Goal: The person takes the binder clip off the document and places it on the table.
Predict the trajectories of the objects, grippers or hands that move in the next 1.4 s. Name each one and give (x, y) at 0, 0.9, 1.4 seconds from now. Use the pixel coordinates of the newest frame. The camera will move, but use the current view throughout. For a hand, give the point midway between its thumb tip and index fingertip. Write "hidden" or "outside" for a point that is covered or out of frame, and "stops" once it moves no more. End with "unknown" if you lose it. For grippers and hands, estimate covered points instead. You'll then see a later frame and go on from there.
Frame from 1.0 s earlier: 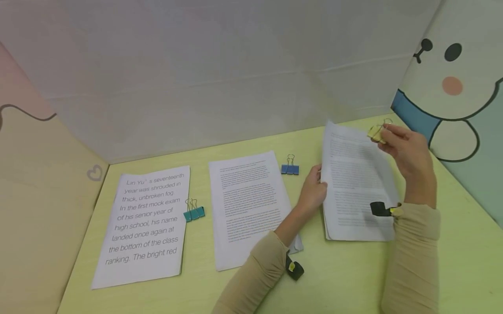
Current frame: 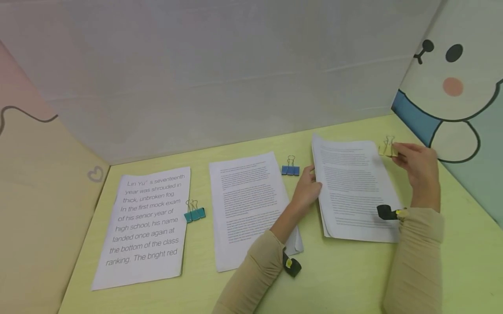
yellow binder clip: (387, 149) (394, 159) (397, 163)
left hand: (317, 175) (313, 171) (306, 157)
right hand: (392, 144) (398, 155) (406, 152)

